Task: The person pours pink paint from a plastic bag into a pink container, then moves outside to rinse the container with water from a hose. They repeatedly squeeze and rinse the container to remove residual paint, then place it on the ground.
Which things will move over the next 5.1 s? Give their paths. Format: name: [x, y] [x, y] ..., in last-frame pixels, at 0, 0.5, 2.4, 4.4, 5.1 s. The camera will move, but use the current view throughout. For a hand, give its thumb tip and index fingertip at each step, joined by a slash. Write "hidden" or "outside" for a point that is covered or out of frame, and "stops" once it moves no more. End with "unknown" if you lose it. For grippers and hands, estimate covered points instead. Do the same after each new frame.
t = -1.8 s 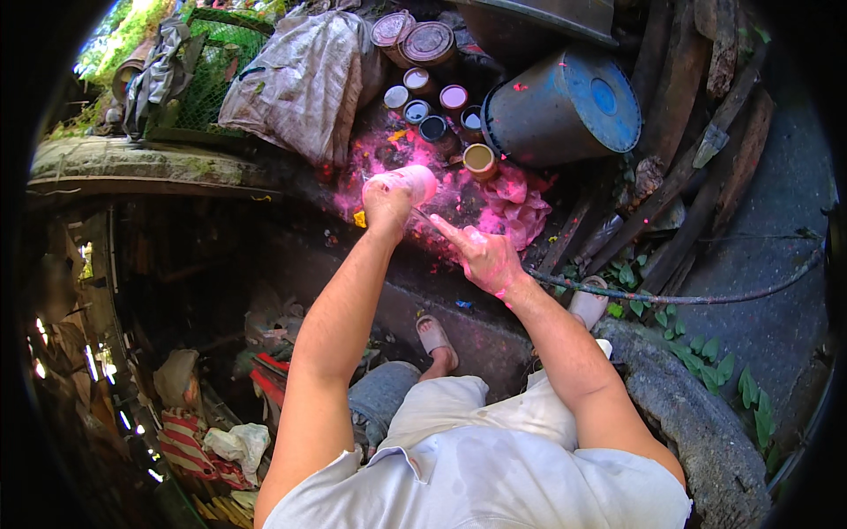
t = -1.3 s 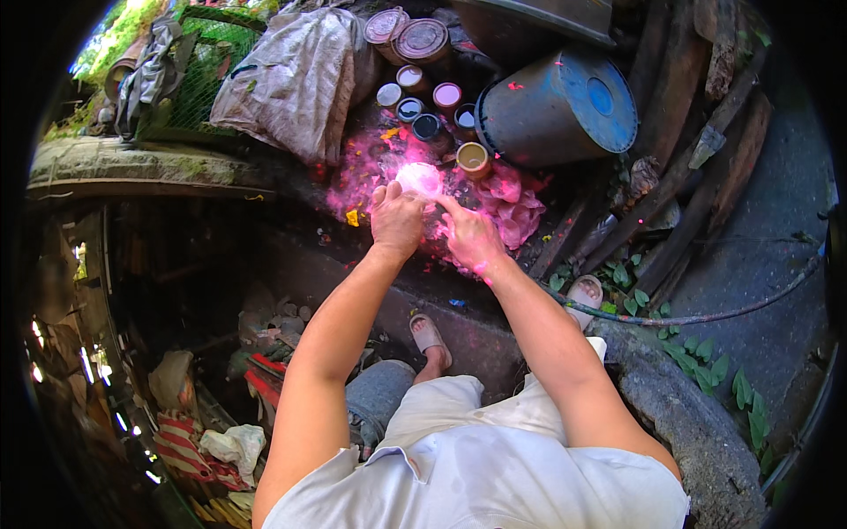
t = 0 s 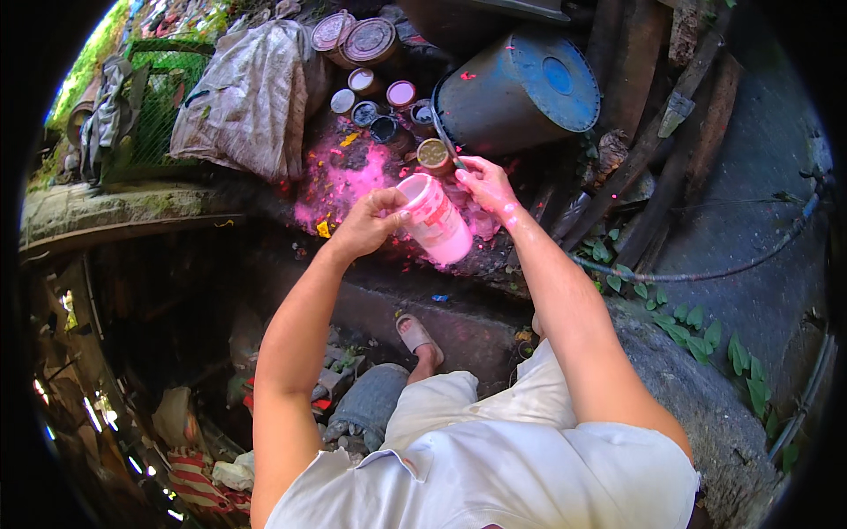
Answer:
pink-stained plastic jar: [434, 220] [423, 207] [377, 195] [376, 197] [376, 189]
dark water hose: [622, 274] [643, 265] [632, 301] [625, 274] [627, 269]
left hand: [410, 215]/[408, 214] [443, 171]/[461, 175] [410, 218]/[422, 193] [358, 176]/[378, 170] [386, 201]/[353, 171]
right hand: [457, 175]/[454, 161] [439, 144]/[430, 164] [435, 225]/[427, 214] [421, 243]/[407, 205] [428, 228]/[424, 203]

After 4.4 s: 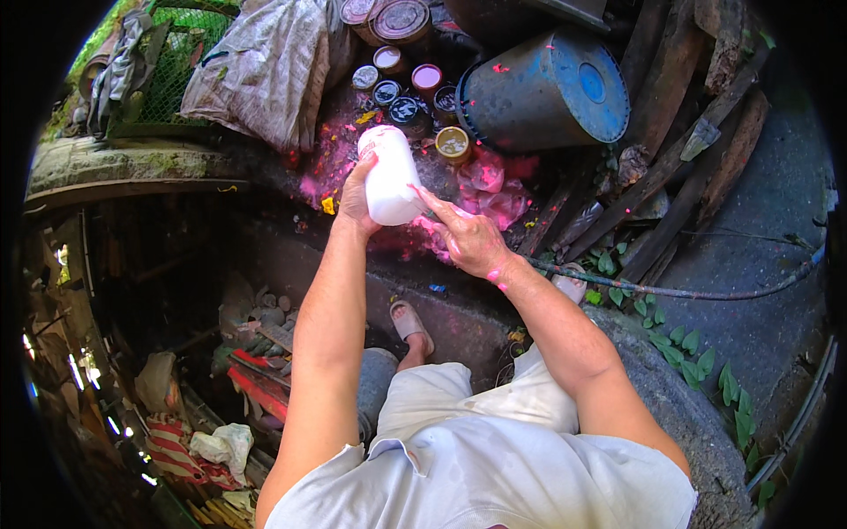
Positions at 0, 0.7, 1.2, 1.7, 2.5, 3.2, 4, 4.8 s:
pink-stained plastic jar: [390, 176] [402, 164] [416, 197] [409, 201] [401, 180] [268, 325] [197, 480] [226, 497]
dark water hose: [635, 287] [637, 282] [639, 273] [627, 279] [640, 288] [648, 280] [572, 262] [573, 284]
clear plastic bag with pink paint: [491, 188] [491, 188] [491, 188] [491, 188] [491, 188] [481, 178] [400, 244] [380, 245]
left hand: [374, 153]/[396, 149] [401, 182]/[372, 146] [384, 224]/[406, 170] [397, 225]/[379, 189] [389, 205]/[357, 190] [280, 348]/[252, 335] [215, 453]/[198, 456] [235, 477]/[217, 484]
right hand: [432, 229]/[423, 188] [441, 215]/[441, 188] [444, 203]/[439, 180] [459, 214]/[460, 193] [479, 216]/[487, 181] [492, 198]/[500, 197] [440, 122]/[452, 136] [429, 94]/[452, 106]

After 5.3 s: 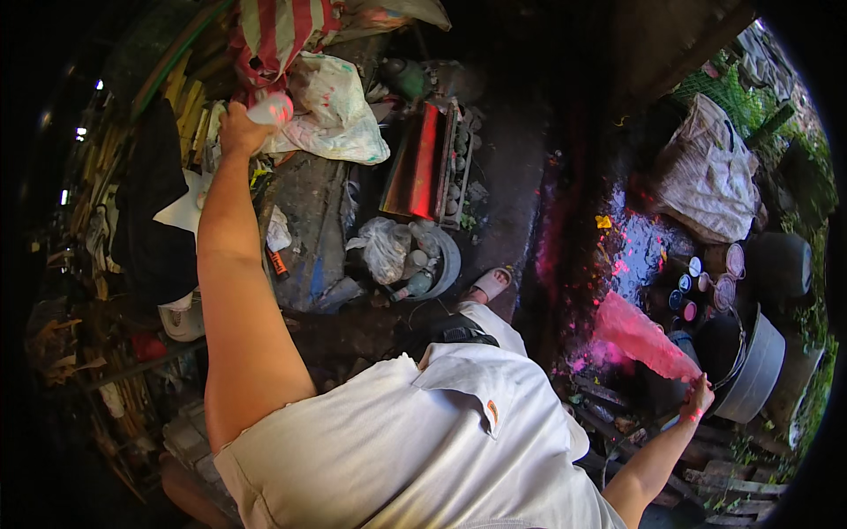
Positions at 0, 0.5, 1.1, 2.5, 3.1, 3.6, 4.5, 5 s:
pink-stained plastic jar: [269, 112] [289, 105] [306, 89] [325, 101] stops
dark water hose: [615, 447] [621, 443] [628, 513] [640, 497] [624, 478] [644, 494] [644, 500] [633, 489]
clear plastic bag with pink paint: [641, 339] [641, 342] [656, 343] [719, 355] [753, 345] [719, 346] [727, 329] [725, 342]
left hand: [270, 129]/[242, 109] [291, 136]/[265, 106] [321, 105]/[312, 70] [746, 356]/[743, 355] [808, 353]/[803, 355] [751, 357]/[751, 351] [761, 322]/[761, 309] [751, 335]/[748, 337]
right hand: [706, 370]/[699, 378] [711, 376]/[705, 383] [701, 371]/[696, 376] [735, 345]/[741, 356] [704, 337]/[709, 343] [729, 336]/[734, 339] [712, 364]/[713, 352] [697, 368]/[690, 363]

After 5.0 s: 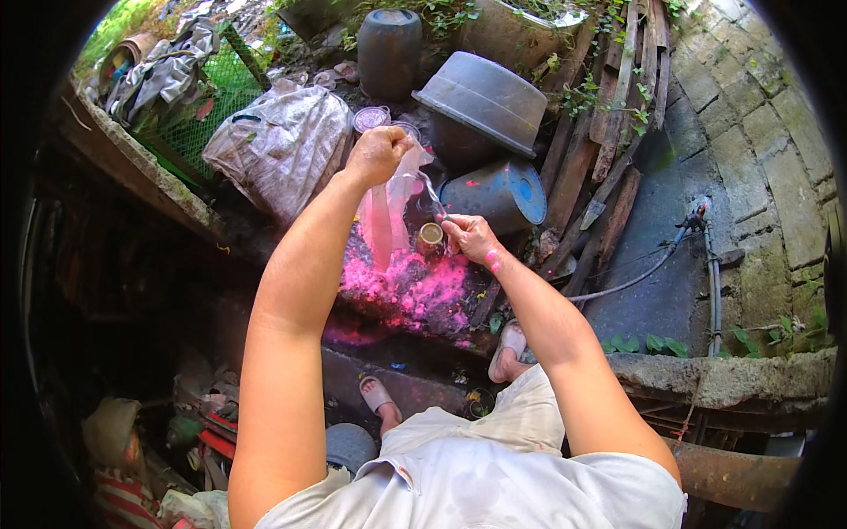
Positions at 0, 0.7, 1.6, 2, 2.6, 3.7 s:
dark water hose: [589, 296] [629, 284] [664, 252] [667, 250] [659, 271] [556, 291]
clear plastic bag with pink paint: [388, 205] [390, 218] [384, 197] [398, 196] [373, 187] [327, 199]
left hand: [400, 142]/[406, 144] [386, 164]/[387, 156] [330, 154]/[333, 154] [331, 145]/[336, 152] [284, 114]/[284, 115] [257, 94]/[261, 99]
right hand: [441, 219]/[435, 227] [413, 169]/[415, 180] [441, 141]/[451, 155] [442, 135]/[444, 147] [463, 174]/[470, 183] [444, 142]/[456, 157]

